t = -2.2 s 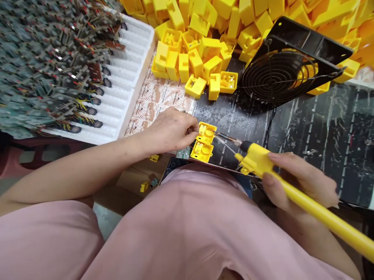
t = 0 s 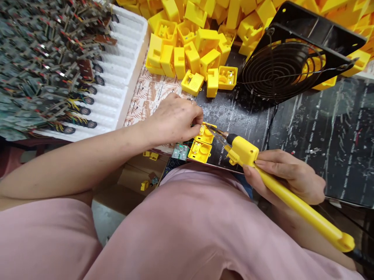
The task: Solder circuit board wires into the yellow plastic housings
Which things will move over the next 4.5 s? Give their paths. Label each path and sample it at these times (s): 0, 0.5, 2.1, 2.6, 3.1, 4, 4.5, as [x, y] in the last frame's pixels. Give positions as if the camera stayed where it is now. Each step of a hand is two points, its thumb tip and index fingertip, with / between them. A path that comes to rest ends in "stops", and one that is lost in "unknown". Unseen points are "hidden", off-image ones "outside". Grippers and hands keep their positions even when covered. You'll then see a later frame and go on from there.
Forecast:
yellow soldering gun: [245, 153] hidden hidden [284, 148] [264, 133] [240, 115] [234, 122]
yellow plastic housing: [192, 82] [192, 82] [192, 82] [198, 109] [204, 136] [212, 142] [206, 142]
yellow plastic housing: hidden hidden hidden hidden [196, 115] [193, 112] [209, 117]
left hand: [195, 124]/[194, 127] [195, 123]/[194, 125] [207, 128]/[209, 128] unknown

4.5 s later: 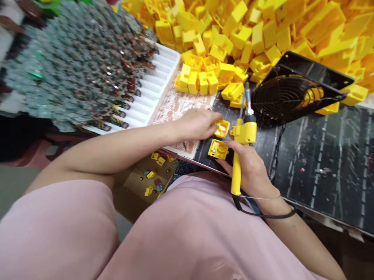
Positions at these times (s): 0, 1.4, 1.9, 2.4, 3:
yellow soldering gun: [245, 133] [264, 130] [291, 146] [319, 164] [253, 162]
yellow plastic housing: [221, 128] [220, 140] stops
left hand: [214, 125]/[218, 119] [192, 121]/[194, 117] [198, 125]/[197, 128] [208, 131]/[206, 134] [216, 129]/[211, 133]
right hand: [221, 157]/[224, 142] [234, 149]/[236, 145] unknown

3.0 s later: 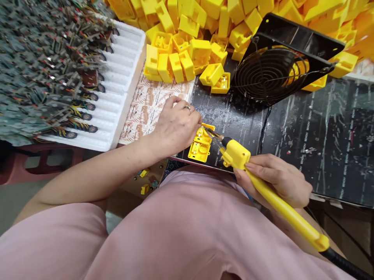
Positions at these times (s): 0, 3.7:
yellow soldering gun: [237, 156] [262, 133]
left hand: [198, 121]/[195, 126] [144, 119]/[147, 102]
right hand: [232, 167]/[245, 172] [233, 159]/[225, 153]

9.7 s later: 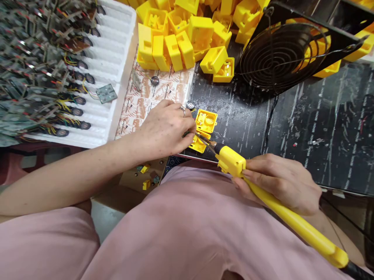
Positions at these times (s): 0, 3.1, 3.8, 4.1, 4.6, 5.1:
yellow soldering gun: [231, 162] [321, 134] [251, 111] [261, 98] [244, 81] [224, 93]
yellow plastic housing: [224, 71] [211, 123] [226, 120] [228, 122] [212, 113] [211, 120]
yellow plastic housing: [213, 60] [209, 107] [186, 117] [192, 143] [209, 133] [205, 139]
green circuit board with wires: [136, 80] [136, 80] [136, 80] [136, 80] [136, 80] [147, 95]
left hand: [192, 129]/[187, 133] [205, 127]/[214, 118] [179, 125]/[191, 111] [179, 147]/[192, 138] [200, 139]/[206, 130] [144, 84]/[144, 84]
right hand: [233, 173]/[244, 180] [256, 156]/[259, 148] [222, 136]/[225, 131] [236, 131]/[232, 123] [224, 117]/[218, 108] [202, 147]/[204, 119]

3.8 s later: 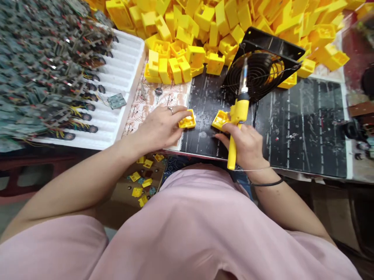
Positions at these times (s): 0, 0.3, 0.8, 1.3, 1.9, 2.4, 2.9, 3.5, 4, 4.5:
yellow soldering gun: [240, 111] [246, 100] [232, 88] [218, 98] [266, 102] [262, 124] [259, 141] [251, 148] [240, 148] [253, 145]
yellow plastic housing: [221, 120] [223, 121] [208, 115] [208, 120] [211, 121] stops
yellow plastic housing: [187, 120] [193, 140] [208, 131] [205, 136] [209, 137] stops
green circuit board with wires: [144, 93] [144, 93] [144, 93] [153, 103] [164, 116] hidden hidden hidden hidden hidden
left hand: [181, 126]/[190, 115] [182, 144]/[193, 136] [200, 136]/[204, 129] [149, 94]/[148, 94] [167, 107]/[168, 109] [176, 114]/[179, 119] [189, 127]/[187, 131] [198, 130]/[194, 133] stops
right hand: [219, 134]/[220, 129] [230, 129]/[226, 121] [219, 117]/[214, 110] [202, 143]/[203, 118] [231, 141]/[236, 129] unknown

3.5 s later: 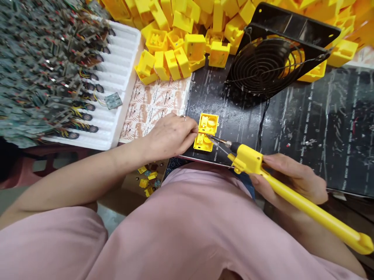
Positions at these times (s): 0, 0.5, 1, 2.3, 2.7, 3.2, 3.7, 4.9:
yellow soldering gun: [248, 160] [236, 159] [252, 155] [242, 168] [234, 170] [242, 170] [251, 171] [270, 147]
left hand: [194, 132]/[192, 135] [193, 131]/[191, 134] [193, 131]/[190, 134] [194, 138]/[192, 142] stops
right hand: [247, 172]/[268, 155] [233, 167]/[247, 175] [251, 165]/[259, 167] [243, 175]/[258, 180] [240, 185]/[250, 192] unknown

